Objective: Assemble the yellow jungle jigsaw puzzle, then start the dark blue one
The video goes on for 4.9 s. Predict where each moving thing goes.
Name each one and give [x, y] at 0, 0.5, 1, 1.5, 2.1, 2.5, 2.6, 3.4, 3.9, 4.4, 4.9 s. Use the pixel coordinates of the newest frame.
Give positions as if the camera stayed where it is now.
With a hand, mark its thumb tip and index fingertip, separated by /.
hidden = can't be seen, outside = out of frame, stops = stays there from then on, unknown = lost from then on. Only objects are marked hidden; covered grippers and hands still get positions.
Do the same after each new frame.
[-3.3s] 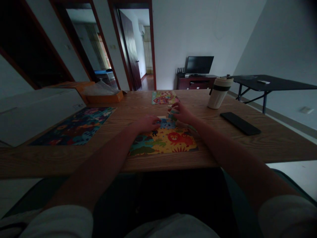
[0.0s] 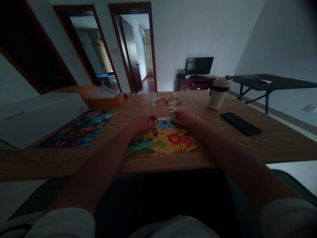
cream, red and blue puzzle piece: [174, 117] [181, 115] [179, 116] [178, 116] [163, 115] [154, 118] [152, 119] [153, 121] stops
left hand: [157, 123]/[157, 121] [157, 123]/[156, 122] [157, 123]/[156, 122] [157, 124]/[157, 123] [163, 119]/[162, 113] [151, 118]/[154, 112] [150, 117]/[150, 115] [152, 120]/[149, 118] [151, 119]/[154, 117] [158, 122]/[157, 119] [158, 123]/[157, 120]
right hand: [173, 120]/[172, 114] [182, 111]/[184, 111] [182, 114]/[180, 110] [181, 117]/[180, 114] [163, 118]/[163, 112] [170, 114]/[170, 111] [171, 115]/[170, 112] [173, 120]/[170, 118] stops

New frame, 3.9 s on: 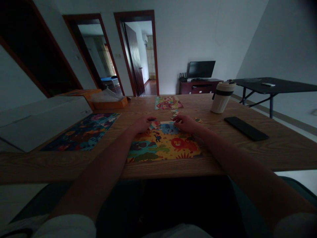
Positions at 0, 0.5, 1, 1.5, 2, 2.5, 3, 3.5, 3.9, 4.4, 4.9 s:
left hand: [154, 123]/[157, 120] [160, 125]/[159, 123] [160, 126]/[160, 123] [156, 127]/[160, 121] [157, 126]/[157, 124] [156, 127]/[159, 127] [159, 127]/[160, 126] [159, 127]/[159, 124] [151, 122]/[153, 119] [151, 123]/[153, 122] [152, 122]/[153, 121]
right hand: [175, 124]/[173, 122] [176, 125]/[173, 123] [176, 124]/[173, 122] [177, 124]/[174, 122] [177, 124]/[174, 122] [177, 124]/[174, 123] [177, 125]/[174, 123] [179, 120]/[177, 119] [194, 114]/[194, 114] [202, 118]/[203, 120] [195, 125]/[198, 119]

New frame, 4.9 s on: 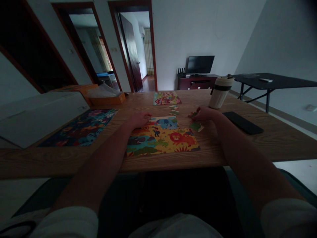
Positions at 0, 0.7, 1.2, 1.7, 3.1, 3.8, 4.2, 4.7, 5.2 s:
yellow and green puzzle piece: [193, 116] [165, 115] [150, 114] [155, 113] [182, 120] [184, 124] stops
left hand: [150, 118]/[152, 117] [163, 120]/[163, 116] [148, 111]/[149, 109] [152, 113]/[150, 111] [159, 124]/[161, 122] stops
right hand: [193, 120]/[196, 114] [167, 117]/[169, 111] [174, 114]/[174, 111] [175, 114]/[175, 113] [180, 117]/[178, 117] [183, 126]/[184, 122] [181, 127]/[180, 121] [181, 128]/[180, 124] [187, 124]/[187, 120]

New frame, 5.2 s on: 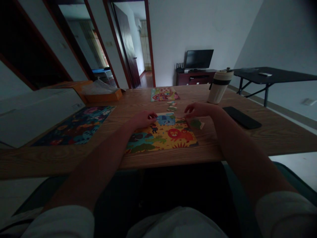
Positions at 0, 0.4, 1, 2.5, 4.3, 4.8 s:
green and cream puzzle piece: [197, 124] [198, 124] [189, 116] [181, 115] stops
right hand: [185, 120]/[186, 117] [192, 127]/[196, 124] [190, 120]/[184, 115] [182, 119]/[175, 117] stops

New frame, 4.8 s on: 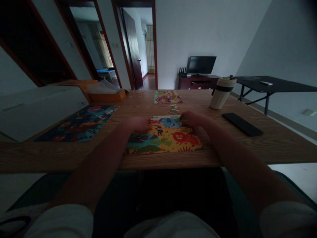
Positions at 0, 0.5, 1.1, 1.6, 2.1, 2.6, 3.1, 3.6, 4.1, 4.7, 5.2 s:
yellow jungle jigsaw puzzle: [163, 137] [171, 137] [172, 136] [172, 136] [172, 136] [172, 136] [172, 136] [174, 135] stops
green and cream puzzle piece: [175, 111] [175, 111] [177, 111] [188, 110] [191, 110] [192, 109] [164, 117] [149, 117] [149, 120] stops
left hand: [151, 129]/[153, 126] [157, 129]/[159, 123] [158, 131]/[161, 124] [158, 130]/[160, 124] [156, 124]/[156, 119] [159, 123]/[159, 119] [159, 118]/[160, 112] [146, 118]/[148, 113] [148, 120]/[148, 118] [150, 122]/[150, 120] [150, 122]/[151, 122]
right hand: [182, 122]/[179, 119] [176, 117]/[173, 113] [177, 115]/[177, 110] [186, 113]/[191, 111] [190, 114]/[192, 109] [188, 112]/[193, 105] [165, 124]/[165, 114] [174, 135]/[172, 121] [177, 134]/[174, 121] [169, 109]/[170, 105] [174, 110]/[174, 110]

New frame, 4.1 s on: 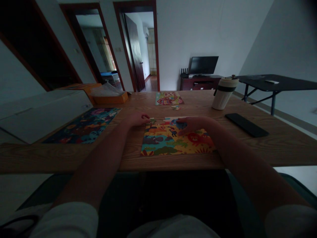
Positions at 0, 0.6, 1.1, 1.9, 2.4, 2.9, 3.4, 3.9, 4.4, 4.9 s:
olive and cream puzzle piece: [176, 108] [175, 108] [177, 109] [162, 118] [161, 118] stops
left hand: [150, 121]/[150, 120] [152, 124]/[152, 121] [152, 123]/[153, 123] [160, 119]/[159, 117] [159, 118]/[159, 116] [158, 121]/[159, 117] [158, 123]/[160, 122] stops
right hand: [179, 135]/[176, 122] [171, 110]/[172, 106] [176, 111]/[175, 111] [162, 114]/[160, 114] [163, 118]/[161, 119] [167, 121]/[165, 120] [168, 124]/[164, 124] [167, 125]/[163, 124] [167, 125]/[163, 125] [167, 126]/[165, 127]

